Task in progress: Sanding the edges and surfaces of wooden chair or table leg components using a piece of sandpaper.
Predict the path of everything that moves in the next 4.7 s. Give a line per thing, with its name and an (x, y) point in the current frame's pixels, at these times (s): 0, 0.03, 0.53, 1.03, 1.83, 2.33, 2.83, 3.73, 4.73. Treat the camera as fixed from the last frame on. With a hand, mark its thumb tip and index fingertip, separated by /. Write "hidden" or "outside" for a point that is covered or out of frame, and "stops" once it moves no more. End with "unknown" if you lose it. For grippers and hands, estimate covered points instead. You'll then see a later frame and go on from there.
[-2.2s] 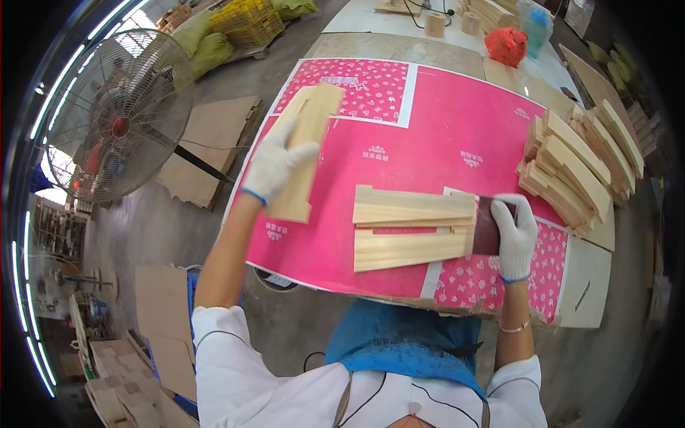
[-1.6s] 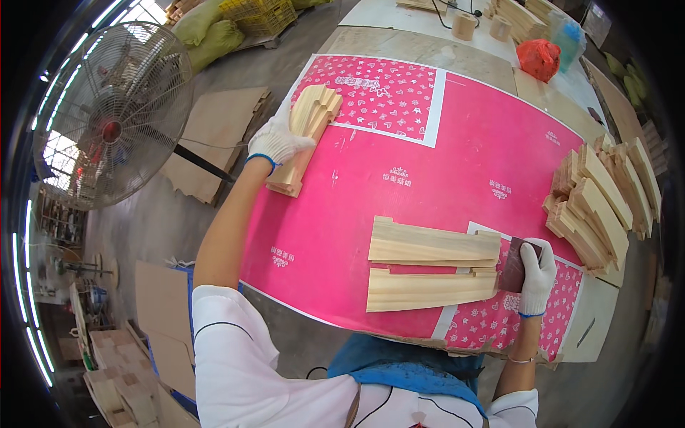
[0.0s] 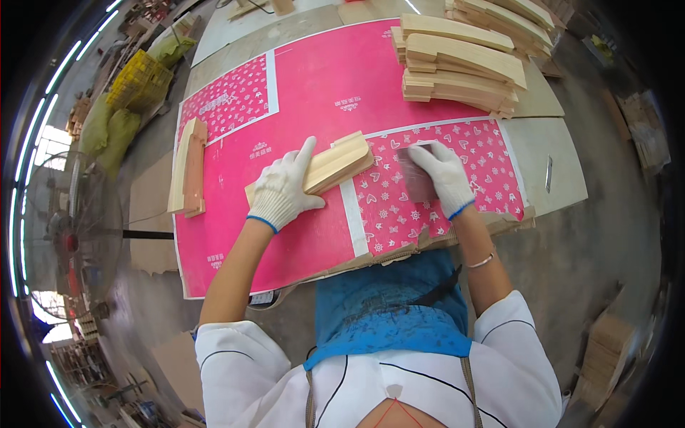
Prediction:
dark red sandpaper: (416, 174) (408, 174) (422, 174) (382, 166) (382, 189) (391, 185) (377, 161) (380, 180) (349, 201)
curved wooden leg piece: (312, 173) (311, 173) (326, 200) (326, 204) (344, 204) (347, 211) (345, 250) (345, 266) (273, 256)
left hand: (315, 196)/(312, 142) (314, 197)/(310, 144) (332, 224)/(322, 167) (350, 216)/(330, 171) (348, 250)/(352, 192) (348, 254)/(351, 237) (339, 242)/(374, 234) (346, 230)/(354, 201) (321, 226)/(310, 205)
right hand: (414, 149)/(410, 150) (405, 149)/(401, 152) (418, 148)/(412, 147) (383, 140)/(386, 146) (371, 155)/(376, 156) (369, 145)/(372, 147) (373, 131)/(374, 129) (368, 142)/(355, 150) (336, 178)/(345, 173)

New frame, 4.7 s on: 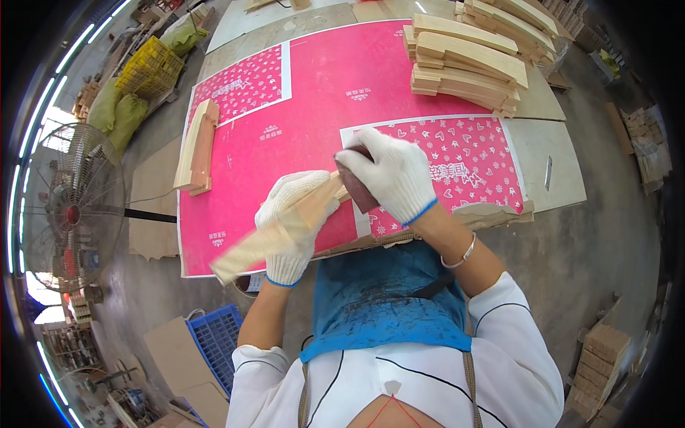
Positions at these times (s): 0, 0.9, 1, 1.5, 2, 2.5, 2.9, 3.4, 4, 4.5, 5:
dark red sandpaper: (358, 182) (367, 204) (345, 248) (405, 135) (415, 148) (438, 173) (444, 155) (399, 163) (380, 126) (349, 213) (405, 143)
curved wooden leg piece: (280, 230) (348, 214) (356, 203) (340, 183) (341, 185) (342, 174) (345, 174) (339, 184) (361, 197) (344, 183) (324, 204)
left hand: (330, 203)/(321, 182) (334, 195)/(352, 198) (347, 197)/(358, 180) (352, 201)/(334, 155) (350, 199)/(332, 158) (339, 200)/(332, 158) (337, 184)/(330, 151) (349, 207)/(332, 163) (344, 232)/(330, 179) (339, 224)/(322, 181) (315, 218)/(340, 218)
right hand: (347, 159)/(356, 156) (355, 197)/(359, 186) (346, 232)/(348, 221) (395, 112)/(401, 114) (408, 123)/(408, 129) (437, 151)/(437, 155) (444, 134)/(437, 136) (390, 143)/(396, 149) (378, 119)/(375, 124) (349, 180)/(349, 170) (391, 118)/(390, 114)

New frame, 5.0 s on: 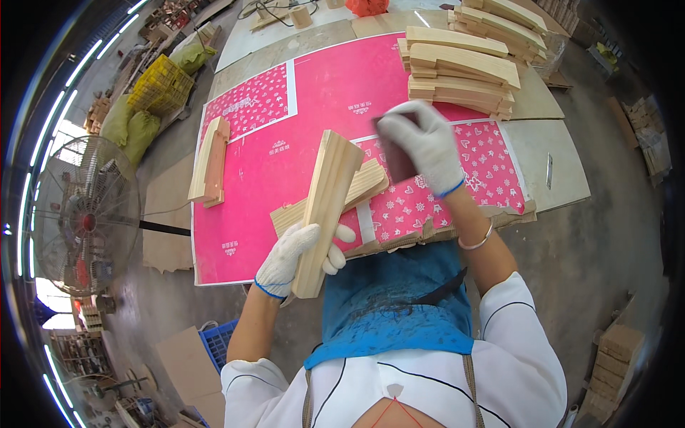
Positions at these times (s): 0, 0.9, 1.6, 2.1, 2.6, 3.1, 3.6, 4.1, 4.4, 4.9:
dark red sandpaper: (397, 150) (423, 168) (400, 240) (391, 248) (394, 263) (397, 251) (407, 229) (413, 173) (373, 178) (412, 195)
curved wooden leg piece: (325, 212) (320, 211) (363, 291) (367, 292) (368, 293) (369, 293) (352, 282) (304, 209) (351, 243) (351, 202)
left hand: (316, 225)/(342, 225) (302, 235)/(344, 242) (363, 266)/(373, 244) (367, 272)/(371, 249) (366, 272)/(371, 249) (367, 270)/(371, 247) (364, 259)/(361, 232) (337, 236)/(333, 214) (338, 226)/(346, 206) (345, 204)/(342, 179)
right hand: (382, 128)/(382, 124) (393, 146)/(383, 144) (381, 214)/(388, 218) (383, 231)/(391, 228) (389, 244)/(396, 244) (389, 232)/(396, 229) (399, 213)/(402, 212) (394, 150)/(394, 149) (366, 160)/(365, 153) (404, 172)/(405, 168)

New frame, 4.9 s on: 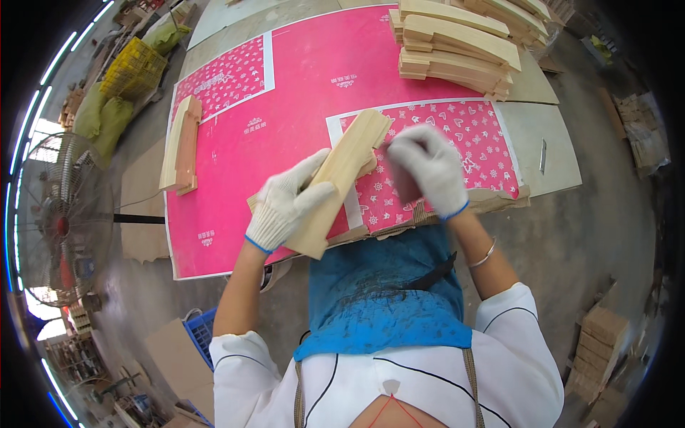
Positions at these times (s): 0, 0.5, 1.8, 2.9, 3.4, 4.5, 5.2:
dark red sandpaper: (405, 177) (387, 134) (377, 159) (412, 141) (408, 140) (427, 156) (400, 170)
curved wooden leg piece: (336, 184) (330, 173) (326, 183) (180, 146) (180, 146) (172, 142) (172, 142)
left hand: (331, 187)/(326, 158) (337, 195)/(319, 154) (340, 190)/(300, 145) (184, 141)/(164, 131) (192, 143)/(167, 130) (324, 180)/(316, 154) (329, 196)/(311, 158)
right hand: (396, 151)/(397, 147) (380, 113)/(387, 114) (368, 145)/(377, 139) (410, 119)/(411, 120) (403, 116)/(400, 115) (426, 132)/(424, 130) (395, 142)/(397, 144)

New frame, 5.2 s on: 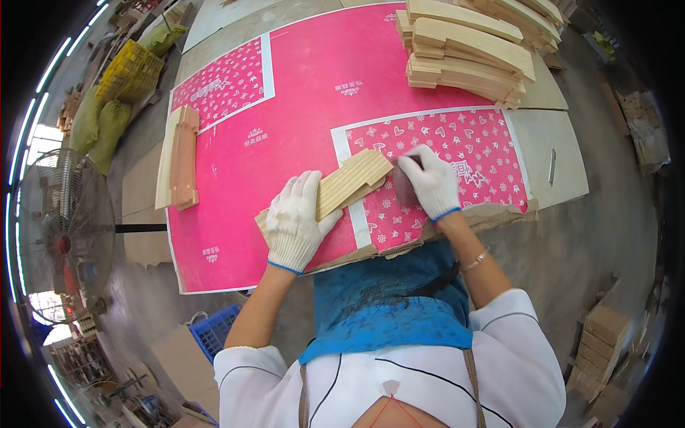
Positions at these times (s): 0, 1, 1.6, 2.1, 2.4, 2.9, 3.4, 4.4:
dark red sandpaper: (405, 183) (414, 141) (401, 224) (399, 211) (376, 231) (381, 186) (389, 194) (409, 176)
curved wooden leg piece: (326, 195) (335, 225) (313, 246) (319, 272) (323, 281) (346, 241) (349, 252) (335, 181)
left hand: (333, 212)/(313, 174) (345, 246)/(339, 213) (282, 254)/(320, 237) (347, 256)/(344, 231) (347, 261)/(343, 236) (331, 223)/(345, 218) (334, 232)/(363, 233) (336, 208)/(313, 170)
right hand: (400, 154)/(401, 155) (393, 126)/(395, 118) (389, 194)/(367, 184) (390, 191)/(390, 185) (361, 212)/(365, 202) (377, 161)/(373, 151) (383, 187)/(383, 176) (402, 152)/(403, 150)

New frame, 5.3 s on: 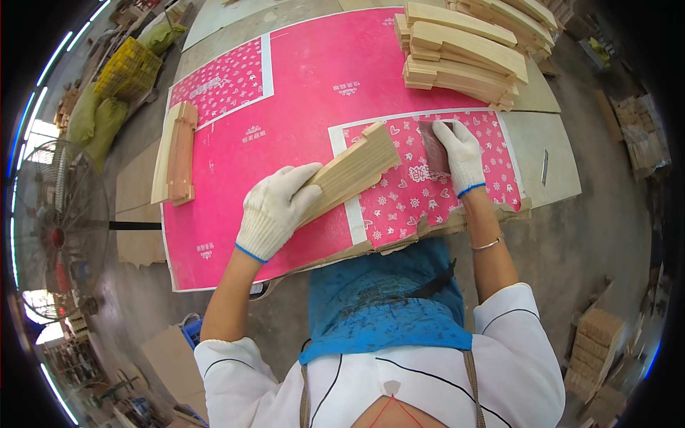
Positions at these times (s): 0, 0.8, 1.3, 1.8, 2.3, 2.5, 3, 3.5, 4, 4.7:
dark red sandpaper: (435, 148) (428, 151) (415, 137) (386, 202) (384, 225) (394, 229) (373, 217) (384, 231) (378, 228) (374, 228)
curved wooden leg piece: (337, 179) (331, 178) (338, 213) (323, 224) (282, 218) (279, 228) (353, 290) (352, 297) (350, 293) (278, 218)
left hand: (317, 196)/(310, 170) (329, 207)/(308, 166) (326, 257)/(306, 204) (292, 255)/(290, 202) (328, 228)/(316, 204) (334, 240)/(322, 217) (351, 265)/(351, 234) (351, 267)/(350, 237) (349, 264)/(348, 234) (331, 237)/(320, 231)
right hand: (433, 124)/(425, 127) (420, 134)/(417, 131) (406, 113)/(402, 108) (368, 177)/(361, 178) (373, 200)/(360, 190) (382, 203)/(373, 199) (357, 192)/(361, 184) (373, 214)/(376, 209) (368, 212)/(374, 209) (368, 207)/(368, 200)

